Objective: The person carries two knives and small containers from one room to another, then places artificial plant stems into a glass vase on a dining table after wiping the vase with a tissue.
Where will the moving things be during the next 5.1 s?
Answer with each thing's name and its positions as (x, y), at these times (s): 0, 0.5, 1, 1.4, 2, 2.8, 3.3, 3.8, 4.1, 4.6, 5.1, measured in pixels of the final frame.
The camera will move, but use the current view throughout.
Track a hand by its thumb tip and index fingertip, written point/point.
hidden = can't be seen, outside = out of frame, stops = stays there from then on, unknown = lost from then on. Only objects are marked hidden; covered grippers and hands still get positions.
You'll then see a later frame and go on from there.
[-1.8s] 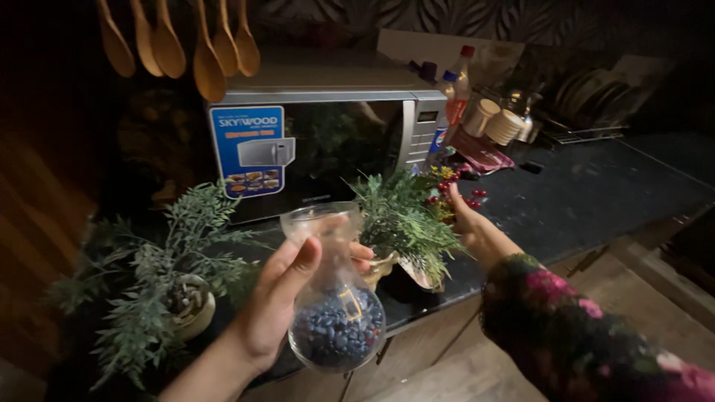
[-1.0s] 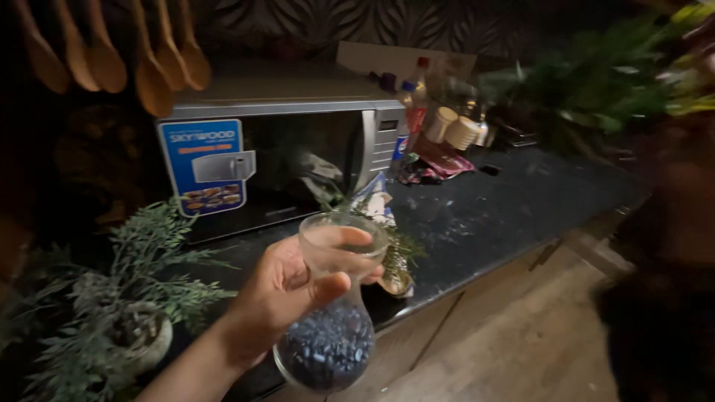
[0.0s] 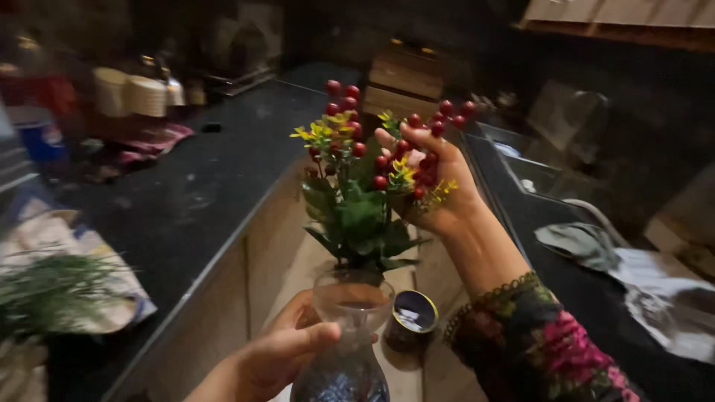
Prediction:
clear glass vase with blue pebbles: (346, 352) (356, 345) outside hidden hidden hidden hidden hidden hidden hidden hidden
bunch of artificial red berry stems: (363, 195) (349, 207) (463, 268) hidden hidden hidden hidden hidden hidden hidden hidden
left hand: (333, 322)/(372, 298) (346, 311)/(372, 282) outside/(453, 391) unknown
right hand: (408, 125)/(381, 131) (484, 200)/(434, 196) (488, 346)/(438, 329) unknown

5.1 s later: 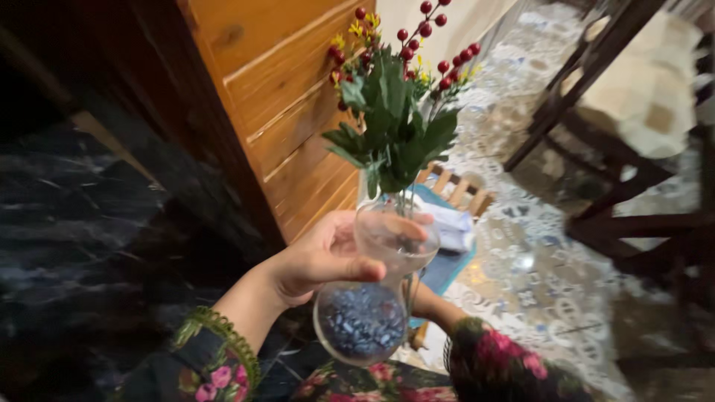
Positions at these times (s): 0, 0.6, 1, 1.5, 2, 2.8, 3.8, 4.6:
clear glass vase with blue pebbles: (373, 293) (455, 252) outside outside outside outside outside outside
bunch of artificial red berry stems: (391, 123) hidden hidden hidden outside outside stops
crumpled white tissue: hidden (610, 170) hidden hidden hidden outside outside outside
left hand: (379, 277)/(417, 239) (496, 217)/(532, 170) outside outside outside outside outside outside
right hand: (375, 297)/(373, 280) (626, 208)/(610, 185) unknown

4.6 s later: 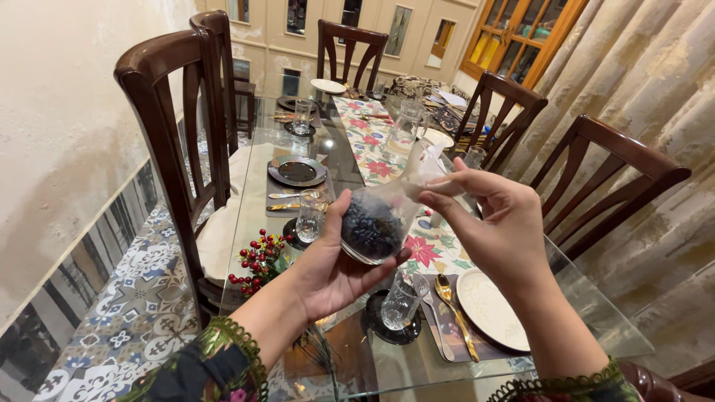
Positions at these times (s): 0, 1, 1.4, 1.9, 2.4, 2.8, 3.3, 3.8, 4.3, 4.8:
clear glass vase with blue pebbles: (389, 210) (386, 207) (390, 218) (387, 207) (392, 235) (413, 276) (370, 278) (346, 284) (331, 267) (269, 252)
crumpled white tissue: (427, 170) (516, 105) (410, 168) (369, 229) (391, 189) (348, 215) (395, 188) (388, 242) (398, 260) (341, 365)
left hand: (338, 189)/(400, 227) (345, 202)/(370, 201) (350, 214)/(361, 198) (322, 209)/(385, 215) (349, 218)/(406, 246) (364, 243)/(427, 292) (338, 254)/(399, 291) (311, 260)/(364, 295) (285, 243)/(335, 264) (231, 253)/(292, 252)
right hand: (427, 196)/(426, 190) (538, 141)/(545, 132) (424, 208)/(413, 172) (411, 278)/(392, 251) (411, 237)/(411, 235) (451, 308)/(406, 180) (398, 287)/(406, 197) (388, 288)/(370, 233) (394, 256)/(381, 231) (342, 365)/(350, 345)

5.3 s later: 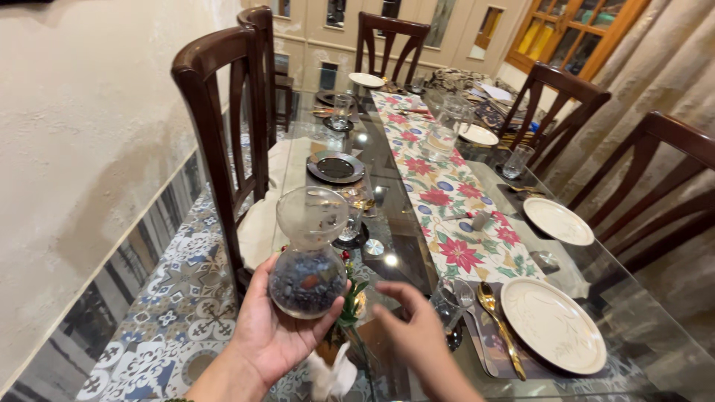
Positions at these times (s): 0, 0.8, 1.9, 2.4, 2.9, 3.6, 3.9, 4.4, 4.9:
clear glass vase with blue pebbles: (308, 257) (461, 333) (466, 301) (468, 302) (483, 306) (455, 326) (450, 311) (444, 317) (449, 318)
bunch of artificial red berry stems: (349, 299) (323, 292) (474, 35) (471, 86) (448, 101) (485, 120) (501, 112) (508, 128) (546, 134)
left hand: (272, 255)/(323, 260) (355, 321)/(349, 328) (511, 105)/(503, 69) (504, 177)/(509, 149) (494, 195)/(502, 180) (471, 222)/(448, 205) (502, 218)/(469, 191) (484, 211)/(468, 204) (497, 260)/(502, 223)
right hand: (371, 308)/(379, 286) (460, 330)/(475, 299) (453, 294)/(462, 266) (451, 289)/(465, 265) (461, 299)/(474, 264) (435, 314)/(439, 277) (444, 299)/(450, 267) (435, 303)/(443, 266) (447, 306)/(454, 272)

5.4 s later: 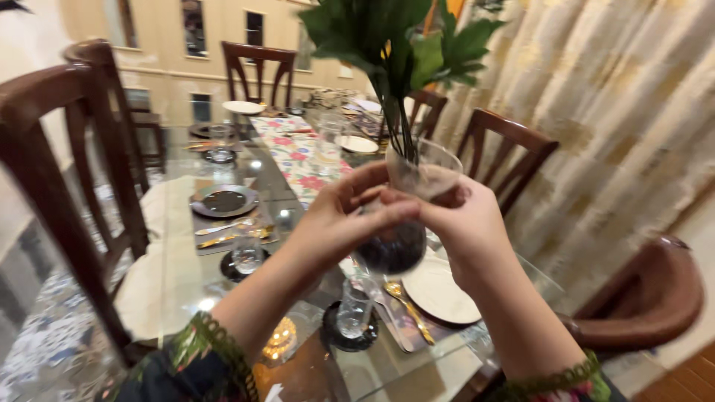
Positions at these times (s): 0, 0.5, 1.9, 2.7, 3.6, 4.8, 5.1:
clear glass vase with blue pebbles: (402, 218) (640, 203) outside (665, 131) (530, 115) (431, 154) (350, 163)
bunch of artificial red berry stems: (400, 45) (666, 44) outside (656, 65) (515, 52) (416, 97) (333, 112)
left hand: (408, 212)/(407, 169) (636, 183)/(585, 140) outside (629, 141)/(612, 128) (514, 124)/(494, 114) (422, 184)/(405, 186) (433, 198)/(418, 199)
right hand: (404, 199)/(399, 177) (606, 164)/(597, 150) outside (650, 84)/(644, 79) (523, 83)/(515, 78) (416, 152)/(407, 137) (338, 159)/(330, 154)

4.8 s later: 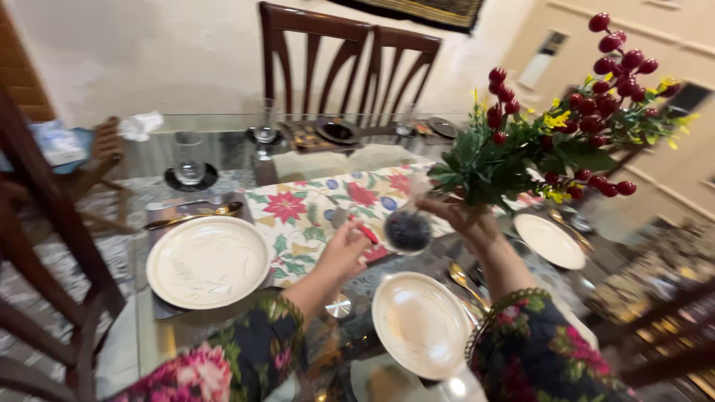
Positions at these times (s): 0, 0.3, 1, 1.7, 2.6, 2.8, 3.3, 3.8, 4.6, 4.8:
clear glass vase with blue pebbles: (413, 217) (413, 186) (399, 185) stops
bunch of artificial red berry stems: (536, 151) (473, 136) (437, 147) (446, 158) (436, 145) (438, 141) (431, 139) (421, 151) (443, 147) (443, 147)
left hand: (370, 241)/(364, 224) (343, 260)/(340, 241) (360, 233)/(362, 224) (363, 221)/(370, 212) (413, 155)/(411, 123) (456, 141)/(435, 85) (419, 107)/(417, 99) (359, 131)/(355, 131) (376, 112)/(383, 113) (367, 109)/(392, 110)
right hand: (424, 210)/(435, 178) (415, 179)/(419, 169) (395, 163)/(401, 155) (424, 205)/(439, 192) (454, 152)/(476, 130) (458, 155)/(476, 113) (470, 142)/(469, 139) (489, 160)/(482, 166) (492, 153)/(488, 152) (513, 151)/(495, 153)

